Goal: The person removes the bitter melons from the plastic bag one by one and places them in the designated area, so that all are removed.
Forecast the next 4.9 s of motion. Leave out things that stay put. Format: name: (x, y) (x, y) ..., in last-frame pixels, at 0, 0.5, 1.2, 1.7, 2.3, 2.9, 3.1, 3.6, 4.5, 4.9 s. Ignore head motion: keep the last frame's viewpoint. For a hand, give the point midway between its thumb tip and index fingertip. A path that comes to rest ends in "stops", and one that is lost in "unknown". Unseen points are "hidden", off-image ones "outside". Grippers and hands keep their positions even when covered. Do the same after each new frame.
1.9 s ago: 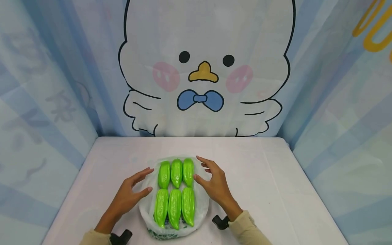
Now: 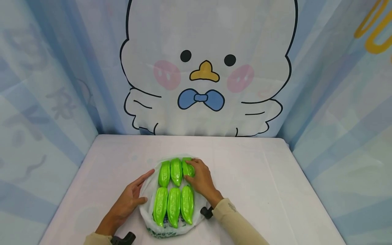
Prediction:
green bitter melon: (188, 169) (189, 168) (194, 167) (210, 160) (221, 168) stops
right hand: (187, 168) (188, 168) (194, 168) (210, 162) (220, 167) (221, 168) (221, 168) (213, 164) (180, 169) (175, 169)

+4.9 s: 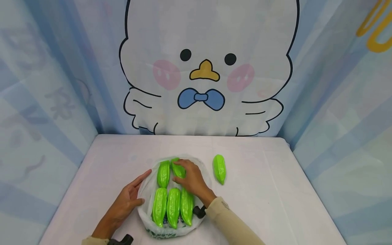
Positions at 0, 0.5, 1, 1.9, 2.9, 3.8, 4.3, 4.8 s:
green bitter melon: (178, 169) (181, 170) (185, 172) (205, 166) (236, 165) (236, 167) stops
right hand: (175, 170) (180, 170) (184, 172) (203, 166) (235, 163) (236, 167) (231, 161) (205, 164)

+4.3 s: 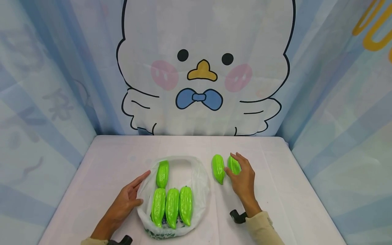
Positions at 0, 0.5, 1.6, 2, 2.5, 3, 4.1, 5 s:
green bitter melon: (162, 174) (162, 174) (162, 174) (167, 171) (168, 170) (172, 172) (198, 166) (231, 160)
right hand: (229, 161) (203, 164) (162, 173) (166, 170) (168, 169) (172, 171) (199, 166) (231, 159)

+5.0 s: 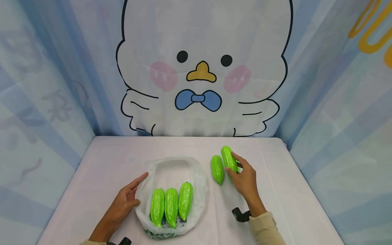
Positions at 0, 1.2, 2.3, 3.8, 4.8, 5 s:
green bitter melon: (230, 161) (251, 168) stops
right hand: (230, 160) (253, 165) (251, 163) (212, 182) (185, 195) (187, 194)

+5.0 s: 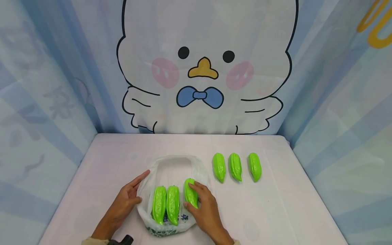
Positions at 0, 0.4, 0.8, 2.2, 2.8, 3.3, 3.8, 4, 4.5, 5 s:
green bitter melon: (191, 194) (193, 193) (200, 193) (224, 201) stops
green bitter melon: (173, 204) (173, 204) (173, 204) (173, 204) (173, 204) (173, 204) (173, 204) (173, 204) (175, 202) (181, 196)
right hand: (188, 192) (192, 191) (199, 192) (224, 200) (224, 199) (212, 194) (186, 198) (176, 200) (171, 201) (179, 195)

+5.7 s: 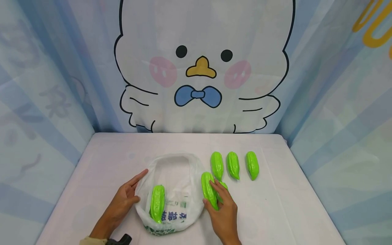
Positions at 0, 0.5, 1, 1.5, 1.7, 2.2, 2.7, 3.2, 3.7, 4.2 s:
green bitter melon: (209, 191) (234, 192) (239, 197) (240, 197) (240, 197) (242, 196) stops
right hand: (208, 189) (233, 190) (239, 195) (239, 195) (238, 194) (240, 192) (234, 188) (200, 186) (164, 195) (159, 194)

